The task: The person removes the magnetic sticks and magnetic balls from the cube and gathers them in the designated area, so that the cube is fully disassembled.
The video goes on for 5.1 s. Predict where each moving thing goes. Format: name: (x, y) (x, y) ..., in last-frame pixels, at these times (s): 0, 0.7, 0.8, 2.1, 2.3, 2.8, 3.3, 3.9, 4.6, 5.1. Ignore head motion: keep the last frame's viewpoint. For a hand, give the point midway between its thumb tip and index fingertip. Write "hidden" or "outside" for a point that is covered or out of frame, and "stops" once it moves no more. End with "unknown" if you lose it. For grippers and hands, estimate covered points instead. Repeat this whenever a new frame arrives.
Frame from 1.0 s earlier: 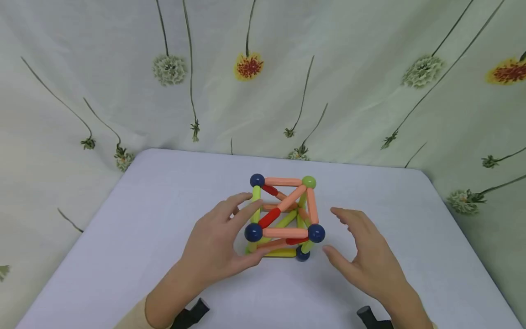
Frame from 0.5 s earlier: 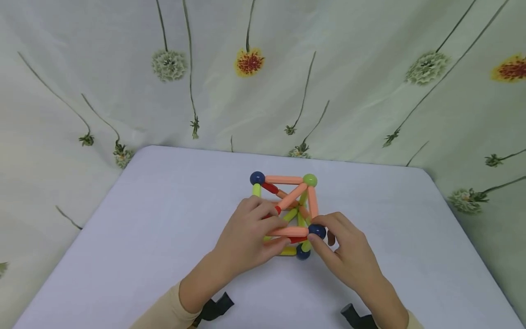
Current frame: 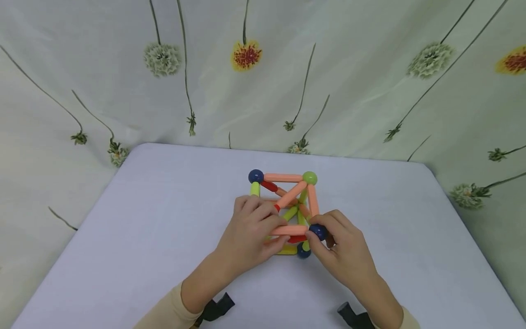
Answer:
right hand: (297, 229) (298, 228) (298, 228) (301, 231) (303, 232) (306, 232) (309, 232) (309, 233) (306, 235) (302, 239)

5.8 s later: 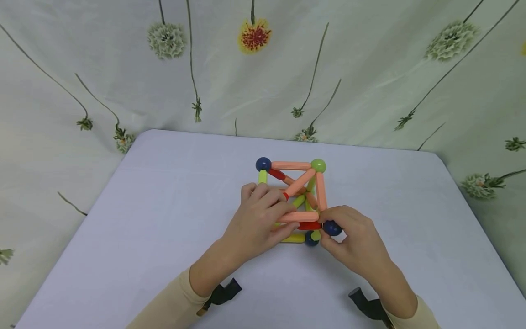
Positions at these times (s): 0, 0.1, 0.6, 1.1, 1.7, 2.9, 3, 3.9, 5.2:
dark blue magnetic ball: (332, 227) (332, 227) (335, 228) (343, 228) (350, 227) (375, 194) (376, 192) (352, 164) (344, 158)
short lime green magnetic stick: hidden hidden (323, 213) (330, 216) (334, 217) (376, 213) (376, 207) (361, 167) (356, 158)
right hand: (310, 227) (310, 227) (313, 226) (326, 228) (332, 224) (360, 188) (360, 186) (340, 161) (335, 153)

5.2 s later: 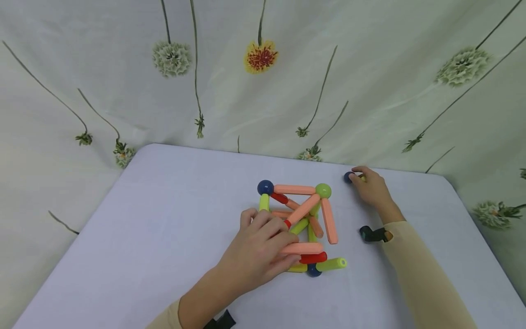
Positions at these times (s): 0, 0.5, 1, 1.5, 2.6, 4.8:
right hand: (341, 171) (339, 178) (340, 180) (340, 178) (348, 183) (428, 242)

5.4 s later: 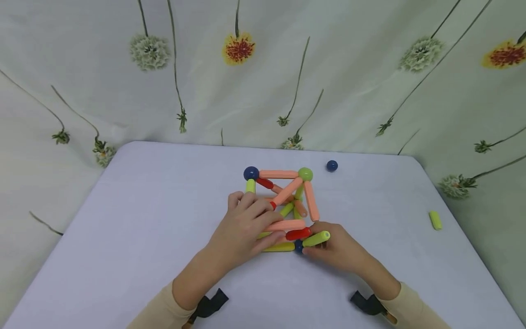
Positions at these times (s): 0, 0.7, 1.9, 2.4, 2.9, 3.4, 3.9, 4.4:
long lime green magnetic stick: (316, 239) (353, 220) (360, 254) hidden hidden hidden (336, 256) (336, 256)
long pink magnetic stick: (311, 201) (311, 201) (311, 201) (311, 201) (311, 201) (314, 191) (338, 204) (370, 253)
right hand: (292, 246) (340, 234) (346, 248) (321, 230) (297, 184) (299, 186) (319, 188) (350, 235)

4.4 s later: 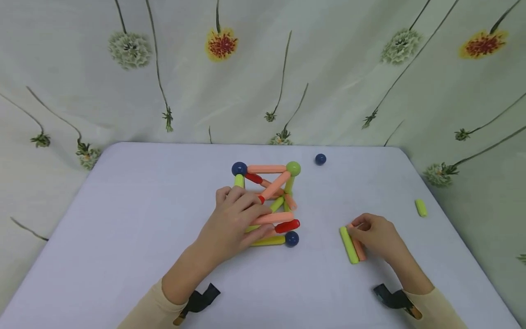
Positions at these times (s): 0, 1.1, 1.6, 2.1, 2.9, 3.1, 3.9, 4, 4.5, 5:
long pink magnetic stick: (358, 243) (331, 247) stops
long pink magnetic stick: (290, 201) (290, 201) (299, 207) (332, 217) (337, 247) stops
long pink magnetic stick: (272, 218) (272, 218) (272, 218) (272, 218) (272, 218) (272, 218) (265, 221) (263, 222) (255, 225) (271, 217)
left hand: (262, 221) (261, 223) (260, 223) (260, 221) (260, 222) (260, 223) (227, 226) stops
right hand: (339, 227) (286, 198) (281, 200) (316, 209) (327, 231) (313, 218) (250, 224) (246, 225) (230, 226) (252, 213)

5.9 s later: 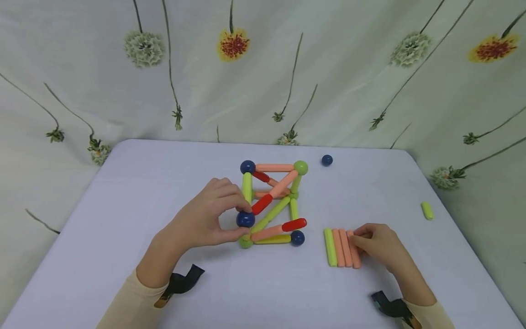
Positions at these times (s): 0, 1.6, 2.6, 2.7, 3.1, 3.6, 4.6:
short lime green magnetic stick: (427, 210) (427, 210) (427, 210) (427, 210) (422, 207) (417, 208) (406, 210)
short red magnetic stick: (294, 225) (332, 207) (411, 207) stops
right hand: (341, 237) (316, 201) unknown

